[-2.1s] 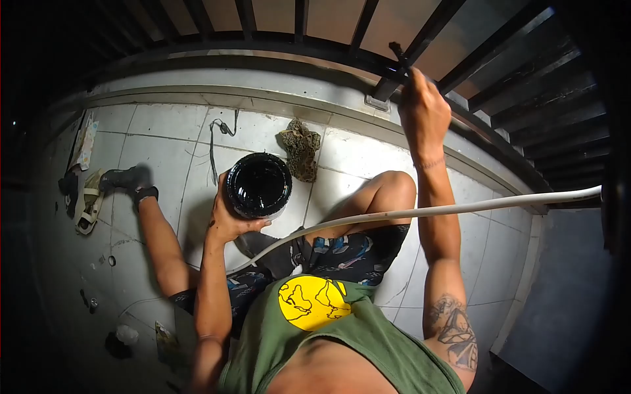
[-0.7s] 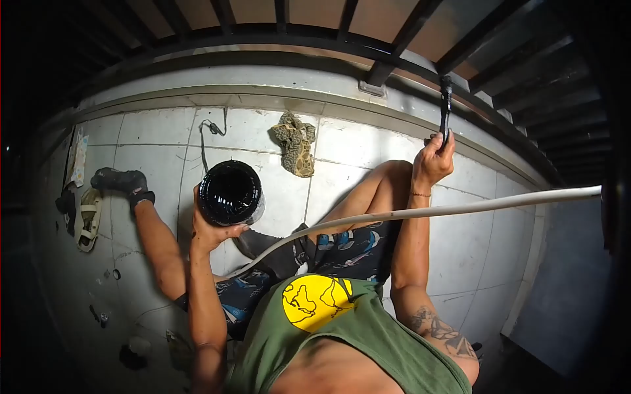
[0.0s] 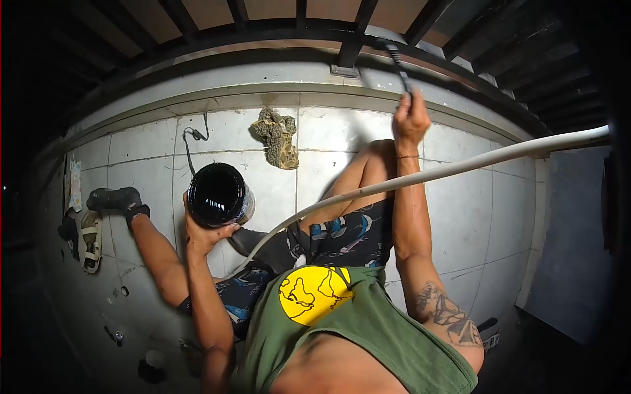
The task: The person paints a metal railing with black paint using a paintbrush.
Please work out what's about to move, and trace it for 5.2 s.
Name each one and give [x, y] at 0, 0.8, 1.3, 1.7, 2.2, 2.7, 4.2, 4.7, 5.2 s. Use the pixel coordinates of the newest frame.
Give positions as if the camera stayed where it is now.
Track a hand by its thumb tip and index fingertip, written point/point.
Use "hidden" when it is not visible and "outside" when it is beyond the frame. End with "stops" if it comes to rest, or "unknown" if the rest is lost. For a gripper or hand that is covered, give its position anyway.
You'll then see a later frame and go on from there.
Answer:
open can of black paint: [219, 196] [220, 197] [217, 198] [219, 198] [217, 199] [201, 203] stops
paintbrush with orange-tipped handle: [401, 73] [364, 68] [425, 85] [364, 74] [397, 78] [296, 58] [270, 2] [343, 26] outside
left hand: [237, 227]/[203, 190] [239, 229]/[205, 190] [236, 231]/[201, 191] [237, 230]/[202, 190] [236, 231]/[202, 194] [223, 234]/[194, 202] stops
right hand: [408, 95]/[413, 87] [370, 90]/[375, 80] [417, 97]/[424, 95] [372, 97]/[378, 87] [392, 93]/[400, 88] [306, 77]/[309, 64] [288, 19]/[288, 8] [349, 39]/[346, 22] outside

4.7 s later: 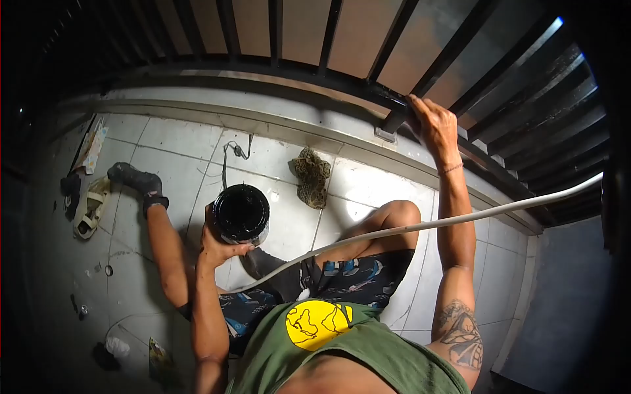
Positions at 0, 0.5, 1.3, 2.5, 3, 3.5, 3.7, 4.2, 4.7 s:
open can of black paint: [241, 214] [242, 214] [259, 196] [322, 157] [346, 158] [339, 160] [338, 161] [361, 152] [386, 140]
paintbrush with orange-tipped handle: [406, 101] [483, 40] [430, 105] [375, 154] [403, 154] [383, 156] [381, 163] [428, 170] [453, 147]
left hand: [254, 250]/[227, 206] [255, 250]/[229, 206] [272, 230]/[240, 179] [313, 183]/[306, 131] [338, 185]/[332, 132] [332, 191]/[324, 138] [331, 192]/[322, 140] [354, 184]/[344, 130] [380, 168]/[366, 123]
right hand: [407, 113]/[410, 99] [478, 64]/[487, 52] [453, 122]/[451, 111] [377, 163]/[385, 154] [408, 159]/[411, 148] [389, 154]/[392, 160] [391, 166]/[393, 167] [431, 175]/[435, 165] [458, 153]/[460, 147]

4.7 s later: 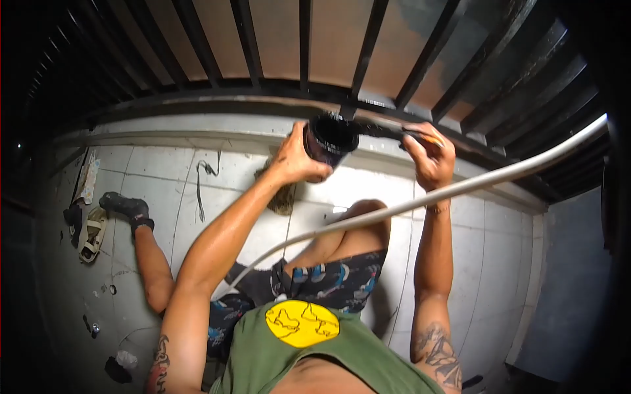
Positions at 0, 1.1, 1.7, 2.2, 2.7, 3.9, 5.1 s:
open can of black paint: [330, 139] [329, 142] [324, 142] [297, 152] [280, 158] [273, 159] [275, 165]
paintbrush with orange-tipped handle: [394, 133] [379, 133] [388, 103] [371, 107] [420, 42] [371, 118] [374, 116]
left hand: [327, 169]/[309, 125] [325, 171]/[308, 125] [322, 172]/[303, 128] [297, 181]/[279, 138] [281, 187]/[263, 143] [275, 188]/[257, 145] [277, 192]/[259, 148]
right hand: [400, 139]/[404, 132] [390, 132]/[389, 125] [395, 110]/[399, 100] [380, 128]/[380, 121] [427, 75]/[431, 63] [380, 130]/[378, 122] [378, 112]/[384, 109]

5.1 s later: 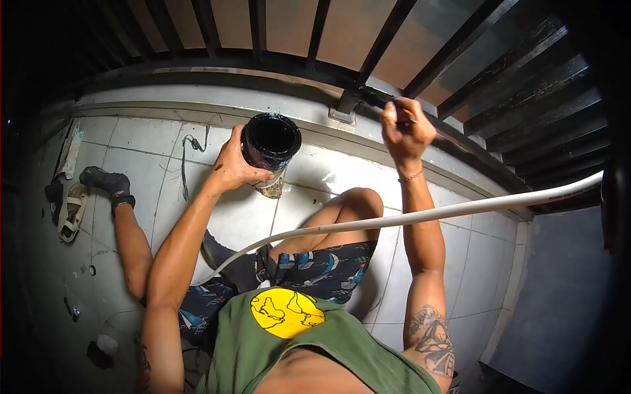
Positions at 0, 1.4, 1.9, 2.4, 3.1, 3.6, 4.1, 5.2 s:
open can of black paint: [270, 145] [267, 151] [267, 151] [269, 151] [267, 154] [272, 155] [257, 155] [258, 157]
paintbrush with orange-tipped handle: [385, 105] [348, 135] [359, 131] [358, 125] [388, 115] [403, 89] [416, 77] [411, 79]
left hand: [270, 174]/[254, 126] [267, 182]/[250, 134] [266, 182]/[250, 135] [267, 182]/[253, 134] [266, 186]/[250, 137] [271, 187]/[258, 137] [256, 189]/[241, 140] [258, 190]/[243, 141]
right hand: [390, 102]/[397, 100] [353, 150]/[350, 145] [368, 146]/[367, 139] [362, 146]/[361, 139] [397, 133]/[401, 127] [421, 84]/[420, 93] [416, 70]/[424, 71] [430, 74]/[422, 78]

